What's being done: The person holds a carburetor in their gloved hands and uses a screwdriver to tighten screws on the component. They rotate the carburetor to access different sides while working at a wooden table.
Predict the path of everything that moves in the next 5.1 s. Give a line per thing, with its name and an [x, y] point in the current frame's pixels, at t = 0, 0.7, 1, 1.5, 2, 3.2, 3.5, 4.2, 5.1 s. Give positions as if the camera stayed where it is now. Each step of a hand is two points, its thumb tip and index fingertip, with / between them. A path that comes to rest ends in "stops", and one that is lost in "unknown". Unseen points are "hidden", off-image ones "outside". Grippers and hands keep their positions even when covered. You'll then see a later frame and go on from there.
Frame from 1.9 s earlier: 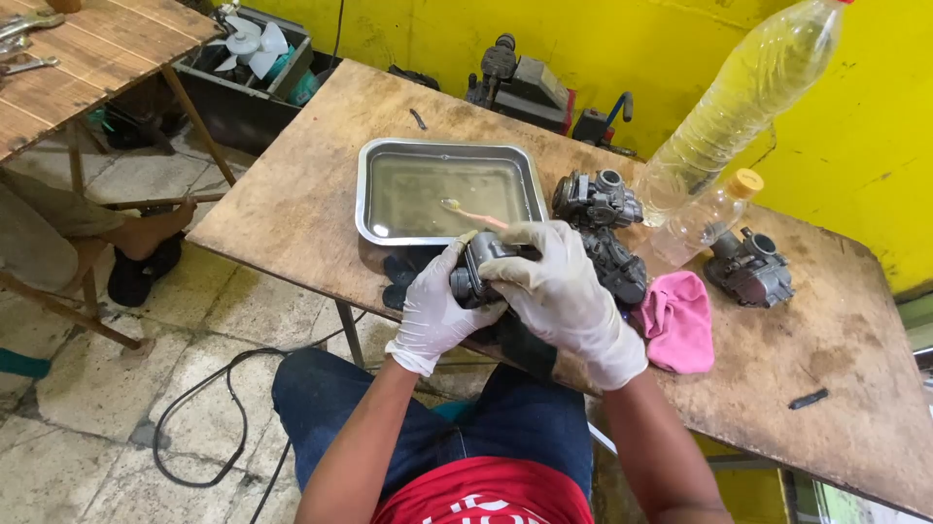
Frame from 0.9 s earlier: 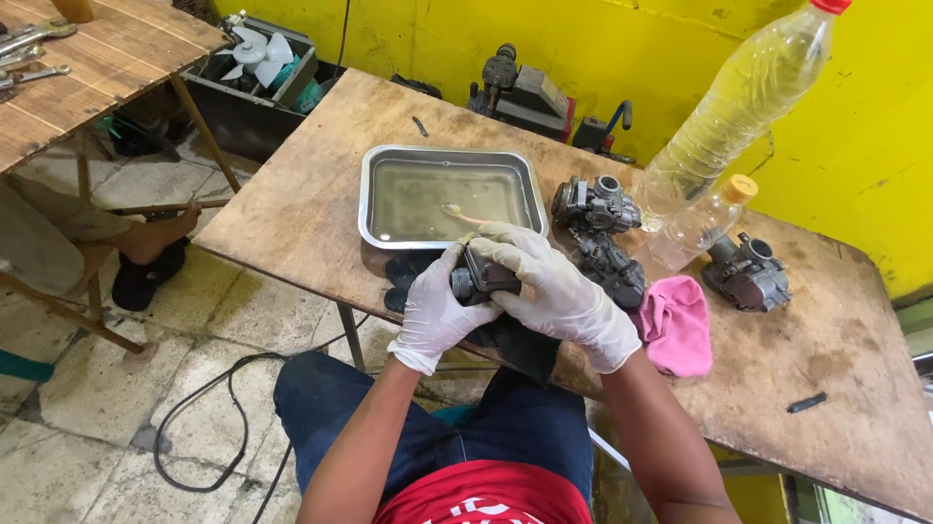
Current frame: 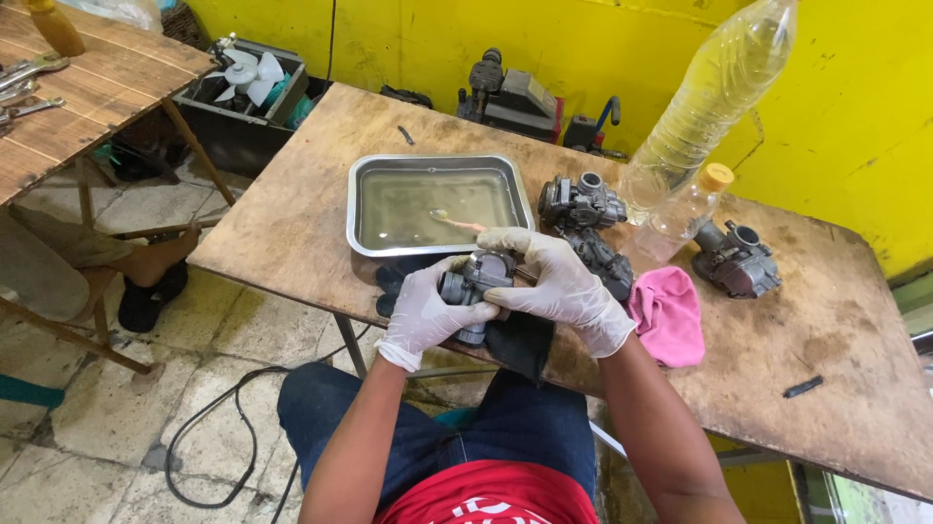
silver carburetor: [477, 288] [483, 297] [486, 297] [486, 298] [488, 297] [470, 307] [461, 321] stops
left hand: [500, 309]/[481, 266] [503, 311]/[485, 269] [505, 315]/[487, 272] [507, 314]/[487, 271] [507, 315]/[487, 271] [485, 338]/[471, 272] [475, 356]/[466, 285] stops
right hand: [485, 294]/[477, 247] [486, 275]/[482, 274] [483, 277]/[484, 274] [485, 278]/[482, 274] [493, 272]/[489, 268] [512, 244]/[502, 233] [518, 237]/[507, 227] [511, 325]/[505, 317] [501, 301]/[504, 301]

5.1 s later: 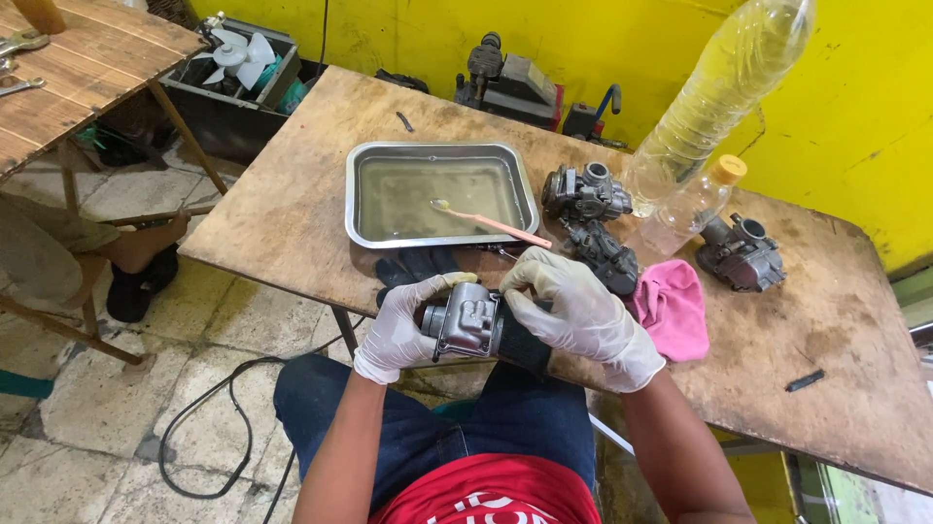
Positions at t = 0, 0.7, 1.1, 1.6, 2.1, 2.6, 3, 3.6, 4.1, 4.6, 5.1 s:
silver carburetor: [465, 320] [465, 319] [464, 319] [465, 313] [468, 309] [467, 310] [465, 303] [449, 298] [411, 284] stops
left hand: [476, 355]/[471, 281] [479, 357]/[472, 283] [479, 358]/[474, 277] [478, 353]/[467, 251] [475, 342]/[464, 251] [476, 340]/[469, 255] [476, 337]/[470, 249] [453, 323]/[453, 245] [405, 295]/[421, 249] [398, 288]/[414, 245] [397, 288]/[416, 246]
right hand: [505, 295]/[509, 294] [502, 290]/[487, 286] [499, 313]/[490, 291] [501, 303]/[497, 287] [509, 292]/[489, 268] [514, 346]/[491, 308] [519, 335]/[494, 300] [496, 302]/[483, 269] [448, 273]/[441, 244] [432, 274]/[432, 243] [442, 280]/[435, 252]

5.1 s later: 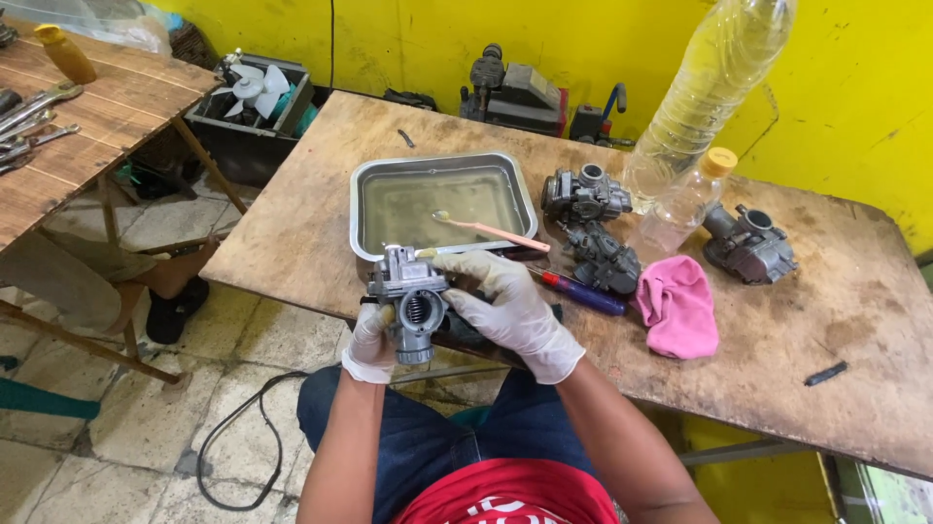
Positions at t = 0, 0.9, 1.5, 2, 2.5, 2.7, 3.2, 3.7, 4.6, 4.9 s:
silver carburetor: [410, 300] [465, 311] [463, 312] [484, 301] [495, 279] [494, 285] [496, 287] [499, 291] [521, 349] [517, 347]
pink toothbrush: [491, 230] [491, 230] [491, 230] [491, 230] [491, 230] [491, 230] [508, 214] [497, 202] [495, 188] [495, 188]
left hand: [395, 297]/[413, 256] [471, 333]/[458, 258] [474, 338]/[462, 261] [477, 357]/[448, 235] [469, 318]/[456, 222] [433, 226]/[436, 187] [473, 220]/[492, 216] [482, 238]/[480, 238] [493, 259]/[500, 265] [497, 272]/[503, 276]
right hand: [438, 288]/[429, 261] [488, 283]/[485, 274] [464, 369]/[465, 278] [484, 339]/[497, 280] [493, 313]/[495, 256] [500, 320]/[503, 271] [510, 320]/[507, 274] [509, 328]/[510, 281] [542, 361]/[545, 309] [539, 359]/[540, 307]

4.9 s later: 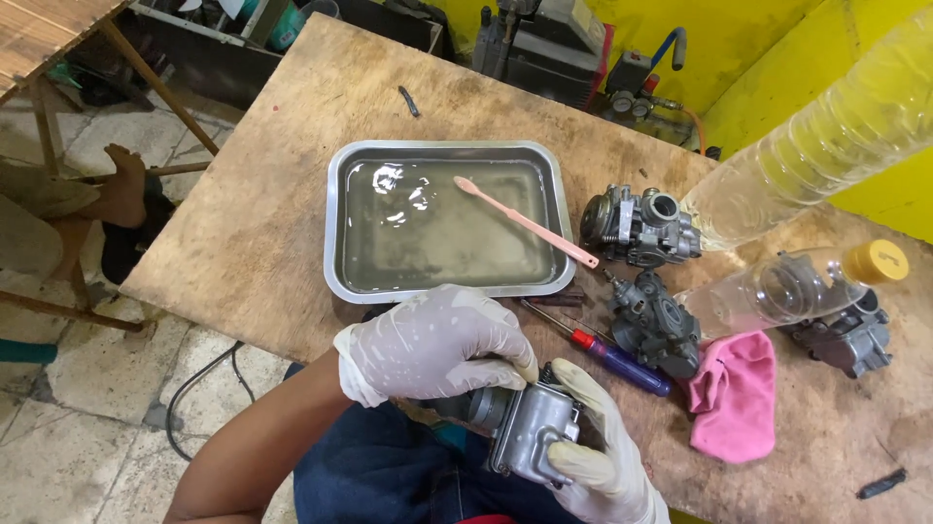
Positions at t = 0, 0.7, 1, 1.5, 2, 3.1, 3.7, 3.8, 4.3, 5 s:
silver carburetor: [528, 428] [519, 428] [523, 430] [523, 430] [518, 431] [518, 421] [518, 420] [518, 420] [495, 403] [480, 401]
small dark screw: [539, 377] [523, 381] [524, 387] [526, 388] [537, 397] [521, 367] [529, 362] [531, 355] [537, 353] [546, 349]
left hand: [522, 380]/[530, 381] [516, 387]/[516, 374] [520, 395]/[533, 383] [524, 400]/[529, 387] [539, 413]/[542, 391] [510, 385]/[526, 366] [528, 364]/[530, 368] [529, 355]/[544, 352] [507, 492]/[556, 332] [487, 374]/[509, 368]
right hand: [556, 462]/[560, 368] [543, 456]/[556, 374] [551, 463]/[550, 368] [551, 461]/[548, 368] [543, 461]/[549, 371] [528, 448]/[534, 443] [531, 451]/[534, 441] [528, 448]/[534, 439] [512, 434]/[515, 388] [588, 363]/[574, 343]

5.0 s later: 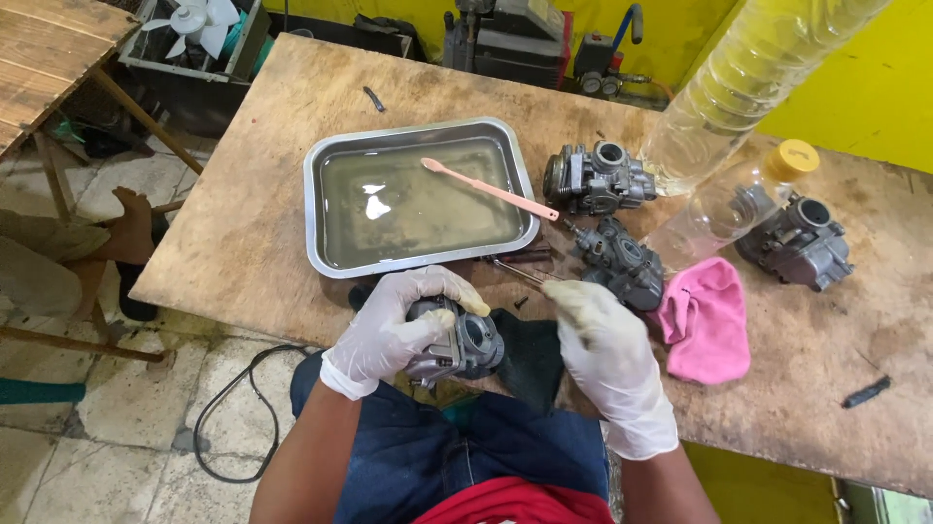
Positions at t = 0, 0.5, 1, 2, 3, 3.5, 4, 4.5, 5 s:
silver carburetor: [455, 345] [461, 349] [492, 347] [491, 353] [506, 348] [515, 347] [518, 334] [518, 330] [511, 329]
blue and red screwdriver: [554, 288] [554, 288] [554, 288] [554, 288] [554, 288] [554, 288] [554, 288] [570, 289] [584, 289]
small dark screw: [520, 301] [507, 298] [487, 294] [511, 308] [482, 307] [494, 299] hidden hidden hidden
left hand: [458, 319]/[478, 312] [473, 288]/[495, 299] [498, 237]/[525, 235] [419, 345]/[488, 251] [563, 385]/[504, 277] [559, 380]/[510, 286] [565, 379]/[503, 276] stops
right hand: [560, 309]/[545, 292] [544, 304]/[534, 285] [492, 289]/[494, 272] [519, 298]/[525, 288] [493, 299]/[484, 293] [498, 300]/[491, 294] [559, 276]/[539, 254] [607, 305]/[597, 292] [594, 306]/[587, 301]

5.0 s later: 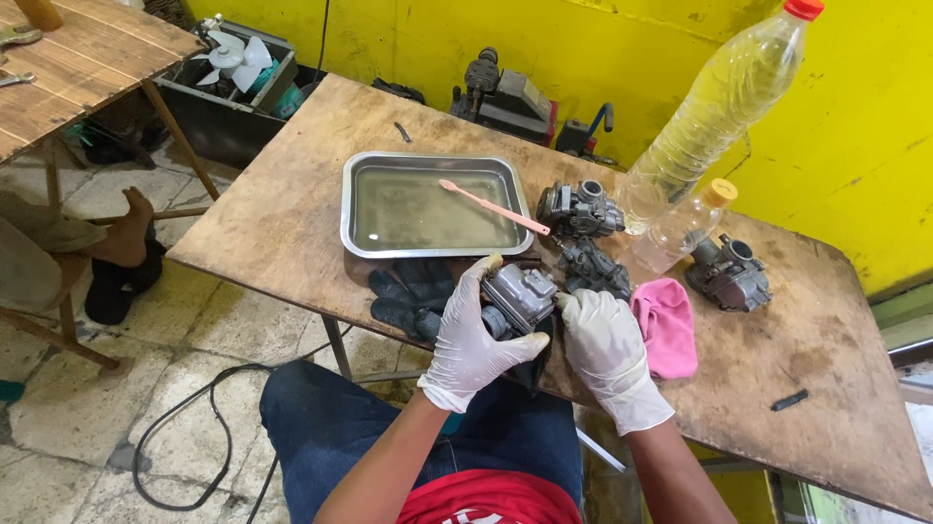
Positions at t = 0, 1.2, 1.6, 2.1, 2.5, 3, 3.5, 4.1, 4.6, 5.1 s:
blue and red screwdriver: [566, 297] [624, 303] [675, 261] [575, 221] [566, 222] [533, 214] [522, 210] [517, 203] [511, 202] [506, 206]
left hand: [554, 347]/[505, 261] [545, 341]/[497, 260] [538, 334]/[498, 261] [535, 335]/[501, 262] [537, 335]/[502, 261] [551, 341]/[505, 264] [550, 342]/[504, 263] [548, 343]/[505, 262] [541, 342]/[500, 264] [538, 344]/[498, 264]
right hand: [573, 314]/[567, 309] [627, 296]/[683, 263] [734, 251]/[776, 233] [617, 201]/[660, 165] [602, 199]/[643, 161] [547, 195]/[582, 134] [512, 204]/[553, 129] [515, 198]/[549, 124] [502, 188]/[533, 129] [518, 174]/[530, 127]

